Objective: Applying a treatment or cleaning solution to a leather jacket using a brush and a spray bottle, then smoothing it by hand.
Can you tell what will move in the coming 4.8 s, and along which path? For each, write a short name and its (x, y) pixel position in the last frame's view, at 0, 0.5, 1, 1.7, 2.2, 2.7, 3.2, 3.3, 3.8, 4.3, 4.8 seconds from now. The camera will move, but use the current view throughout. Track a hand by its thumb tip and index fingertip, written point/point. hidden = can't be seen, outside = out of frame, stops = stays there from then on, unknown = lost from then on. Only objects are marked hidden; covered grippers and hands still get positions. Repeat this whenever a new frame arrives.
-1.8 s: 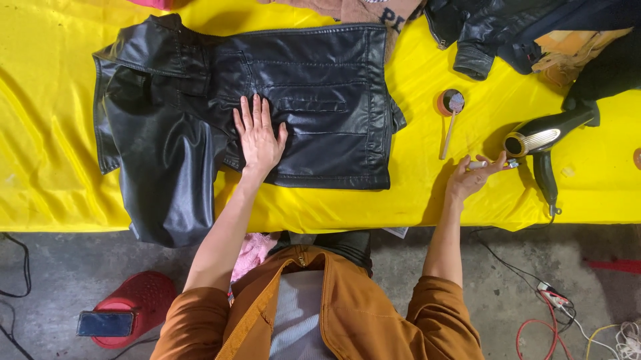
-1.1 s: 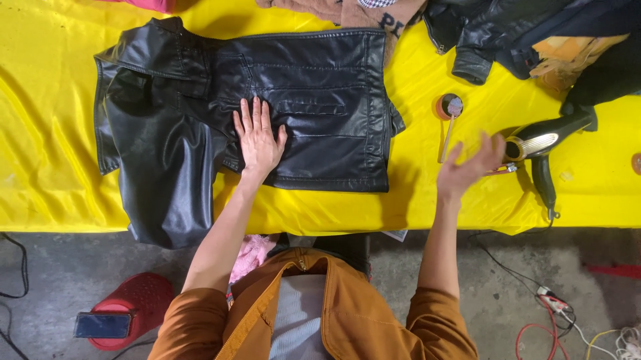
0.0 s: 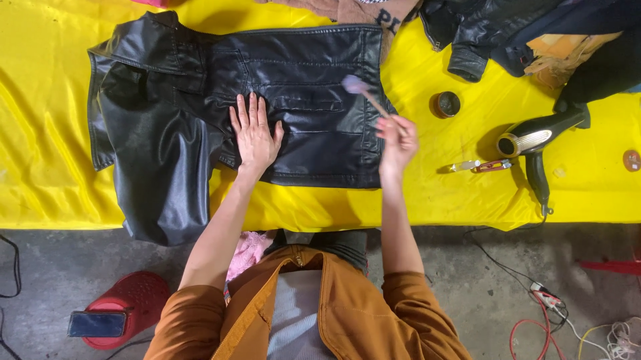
wooden stick applicator with purple padded tip: (372, 100) (330, 106) (301, 97) (327, 89) (260, 87) (313, 98) (356, 97) (319, 102) (351, 111) (365, 109) (357, 109)
right hand: (389, 121)/(392, 116) (349, 127)/(347, 119) (312, 120)/(312, 113) (336, 107)/(334, 101) (269, 111)/(270, 102) (318, 120)/(320, 110) (353, 122)/(355, 110) (323, 127)/(324, 114) (345, 141)/(348, 125) (362, 137)/(364, 123) (353, 137)/(354, 124)

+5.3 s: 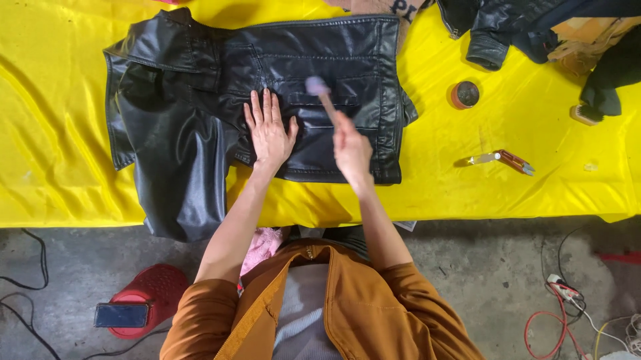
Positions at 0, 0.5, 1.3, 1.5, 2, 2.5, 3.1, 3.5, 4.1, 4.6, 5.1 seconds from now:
wooden stick applicator with purple padded tip: (325, 101) (333, 100) (372, 101) (308, 116) (295, 115) (307, 101) (291, 103) (300, 64) (340, 73) (344, 90) (363, 87)
left hand: (295, 119)/(275, 94) (295, 119)/(275, 94) (295, 119)/(275, 94) (295, 118)/(275, 93) (294, 120)/(274, 94) (294, 120)/(270, 91) (291, 135)/(279, 113) stops
right hand: (337, 129)/(335, 113) (343, 131)/(340, 114) (373, 133)/(373, 116) (325, 143)/(320, 126) (317, 141)/(312, 126) (321, 128)/(319, 117) (315, 108)/(307, 101) (319, 81)/(312, 75) (355, 93)/(350, 86) (358, 113)/(356, 105) (368, 112)/(365, 105)

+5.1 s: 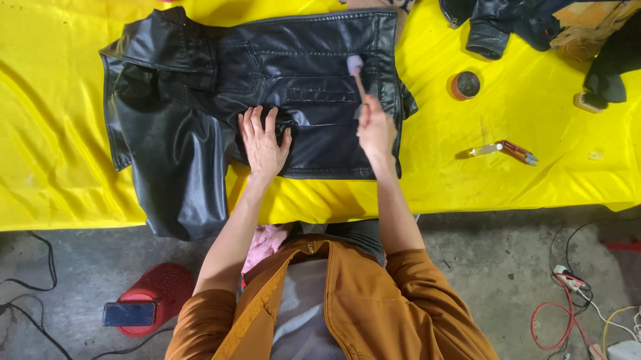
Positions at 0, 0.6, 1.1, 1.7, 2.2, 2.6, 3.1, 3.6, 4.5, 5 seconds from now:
wooden stick applicator with purple padded tip: (359, 82) (328, 83) (321, 77) (326, 79) (292, 86) (356, 83) (355, 80) (352, 80) (292, 86) (350, 77)
right hand: (365, 107)/(362, 100) (336, 109)/(335, 99) (316, 105)/(320, 93) (328, 106)/(331, 95) (304, 115)/(305, 100) (359, 109)/(360, 99) (354, 106)/(355, 94) (354, 106)/(354, 94) (304, 112)/(302, 97) (349, 102)/(352, 92)

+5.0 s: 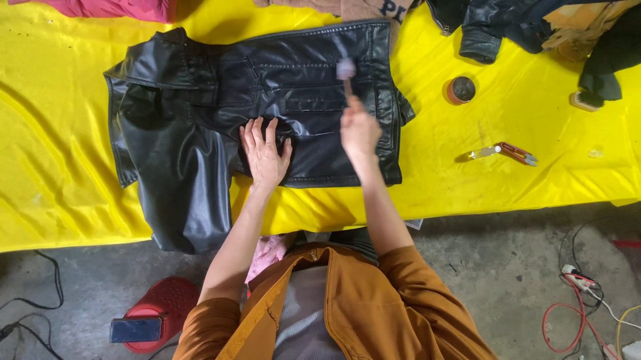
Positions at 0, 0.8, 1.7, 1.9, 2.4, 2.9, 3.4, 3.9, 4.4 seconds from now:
wooden stick applicator with purple padded tip: (348, 85) (298, 99) (368, 90) (315, 96) (275, 91) (314, 94) (346, 96) (366, 92) (350, 78)
right hand: (348, 109)/(350, 99) (309, 125)/(309, 111) (370, 116)/(369, 107) (322, 122)/(323, 109) (292, 116)/(287, 103) (335, 111)/(328, 101) (369, 112)/(366, 101) (383, 111)/(379, 102) (361, 100)/(354, 87)

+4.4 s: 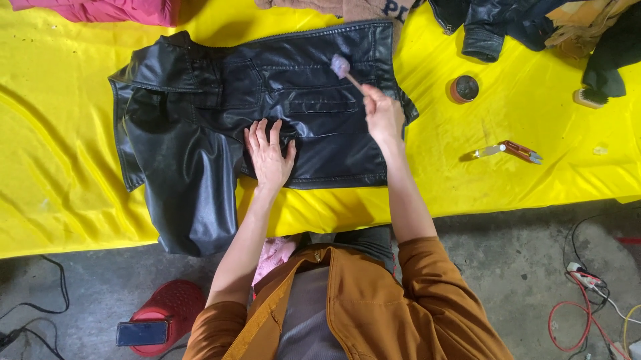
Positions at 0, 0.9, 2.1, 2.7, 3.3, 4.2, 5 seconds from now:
wooden stick applicator with purple padded tip: (353, 80) (294, 88) (352, 99) (330, 98) (340, 93) (282, 97) (348, 93)
right hand: (364, 102)/(357, 89) (316, 99)/(310, 91) (370, 117)/(367, 109) (347, 119)/(343, 108) (347, 119)/(342, 104) (298, 122)/(294, 106) (350, 121)/(346, 100)

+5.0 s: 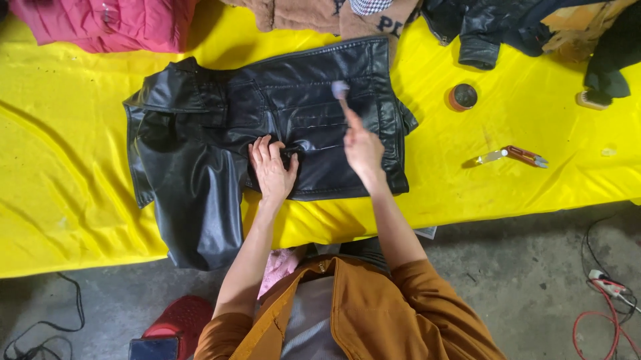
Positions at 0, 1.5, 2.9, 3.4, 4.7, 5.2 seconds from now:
wooden stick applicator with purple padded tip: (345, 105) (325, 108) (286, 118) (299, 115) (369, 96) (372, 105)
right hand: (348, 131)/(344, 111) (334, 135)/(331, 121) (304, 137)/(297, 121) (310, 142)/(306, 121) (367, 124)/(368, 110) (374, 130)/(372, 116)

